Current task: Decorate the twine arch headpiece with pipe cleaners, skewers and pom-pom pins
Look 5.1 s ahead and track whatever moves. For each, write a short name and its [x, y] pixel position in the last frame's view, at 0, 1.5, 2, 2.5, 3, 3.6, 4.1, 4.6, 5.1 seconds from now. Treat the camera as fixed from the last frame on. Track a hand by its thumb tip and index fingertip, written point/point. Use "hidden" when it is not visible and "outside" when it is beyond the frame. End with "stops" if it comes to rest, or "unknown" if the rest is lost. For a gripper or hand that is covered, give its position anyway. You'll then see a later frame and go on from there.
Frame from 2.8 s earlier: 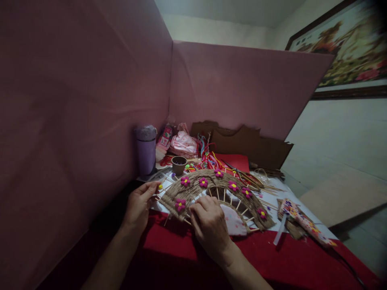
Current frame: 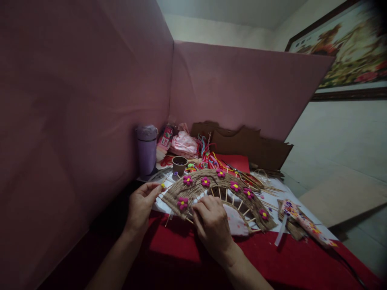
twine arch headpiece with pink flowers: [218, 186] [219, 187] [219, 187] [220, 187] [219, 186] [220, 186] [219, 186] [222, 185] [229, 181]
left hand: [164, 186]/[161, 186] [159, 182]/[162, 186] [159, 181]/[162, 186] [160, 181]/[163, 187] [160, 182]/[163, 187] [160, 182]/[163, 187] [161, 182]/[162, 187] [163, 180]/[163, 184] [175, 168]/[173, 172]
right hand: [196, 207]/[194, 215] [195, 208]/[195, 215] [195, 208]/[195, 215] [195, 208]/[195, 215] [195, 208]/[195, 215] [195, 207]/[196, 214] [195, 208]/[196, 215] [197, 206]/[197, 212] [202, 198]/[203, 201]

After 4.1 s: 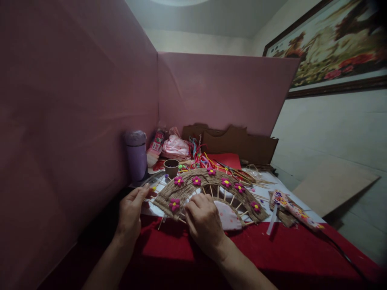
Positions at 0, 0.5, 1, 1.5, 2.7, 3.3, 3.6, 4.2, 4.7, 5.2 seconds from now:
twine arch headpiece with pink flowers: [209, 183] [211, 182] [217, 178] [222, 171] stops
left hand: [150, 185]/[153, 190] [152, 183]/[154, 187] [163, 169]/[163, 174] [175, 155]/[175, 162] [176, 162]/[175, 168] stops
right hand: [187, 208]/[188, 214] [188, 205]/[189, 212] [193, 197]/[194, 200] [199, 181]/[201, 184] [200, 184]/[202, 188] stops

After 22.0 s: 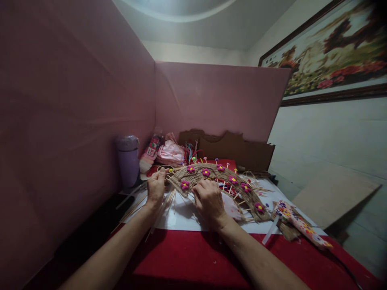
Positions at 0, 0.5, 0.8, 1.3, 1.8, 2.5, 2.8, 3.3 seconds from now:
right hand: [193, 189]/[194, 193] [193, 189]/[195, 192] [191, 188]/[194, 192] [194, 187]/[196, 193] [192, 194]/[191, 197] [193, 192]/[193, 195] [198, 189]/[196, 193] [202, 187]/[200, 192]

